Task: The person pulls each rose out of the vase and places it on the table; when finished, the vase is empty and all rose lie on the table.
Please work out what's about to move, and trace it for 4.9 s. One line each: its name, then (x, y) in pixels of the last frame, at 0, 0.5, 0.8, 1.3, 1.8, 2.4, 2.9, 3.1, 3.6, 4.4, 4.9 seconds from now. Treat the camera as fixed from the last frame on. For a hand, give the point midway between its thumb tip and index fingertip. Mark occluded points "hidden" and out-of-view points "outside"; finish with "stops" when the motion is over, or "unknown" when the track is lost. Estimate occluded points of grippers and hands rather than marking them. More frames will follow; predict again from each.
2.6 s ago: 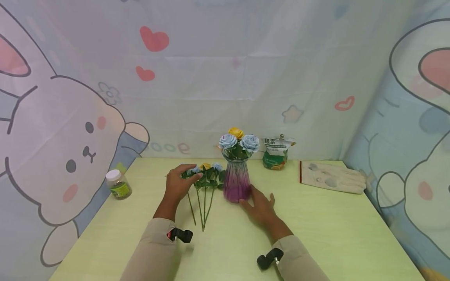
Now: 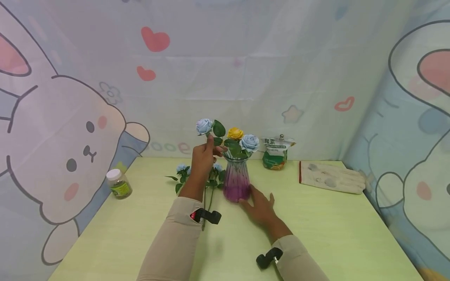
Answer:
light blue rose: (214, 138) (209, 131) (201, 131) (183, 133) (178, 140) (184, 158) (170, 175) (170, 176) (174, 181) stops
left hand: (217, 144) (218, 142) (215, 141) (201, 138) (190, 144) (187, 167) (175, 180) (174, 182) (178, 184) (184, 174) (203, 159)

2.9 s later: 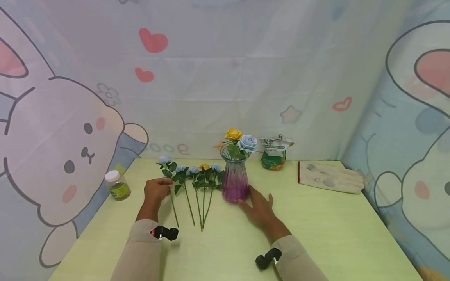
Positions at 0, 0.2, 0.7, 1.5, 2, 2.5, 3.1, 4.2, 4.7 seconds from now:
light blue rose: (169, 176) (169, 177) (173, 182) stops
yellow rose: (233, 140) (233, 140) (233, 140) (233, 140) (233, 140) (233, 140) (233, 141) (214, 130) (202, 133)
left hand: (174, 181) (173, 183) (177, 185) (183, 175) (201, 160) (222, 148) (228, 146) (220, 142) (218, 144)

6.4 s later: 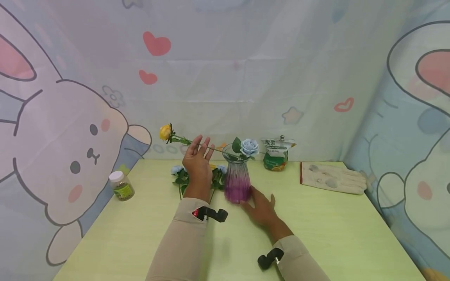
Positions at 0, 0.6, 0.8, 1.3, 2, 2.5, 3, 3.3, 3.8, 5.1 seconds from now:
yellow rose: (183, 140) (178, 148) (180, 150) (170, 167) (169, 179) (170, 183) stops
left hand: (203, 139) (189, 147) (187, 155) (174, 173) (174, 188) (174, 190) (181, 179) (194, 169) (217, 160) (242, 154)

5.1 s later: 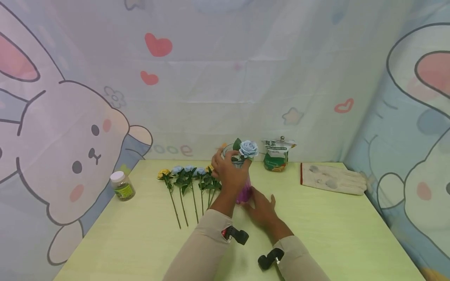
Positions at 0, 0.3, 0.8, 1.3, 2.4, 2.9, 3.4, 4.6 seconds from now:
light blue rose: (245, 153) (246, 151) (248, 151) (248, 152) (212, 141) (203, 139) (197, 136) (177, 148)
left hand: (242, 155) (243, 152) (246, 153) (245, 154) (212, 136) (211, 142) (214, 145) (193, 147)

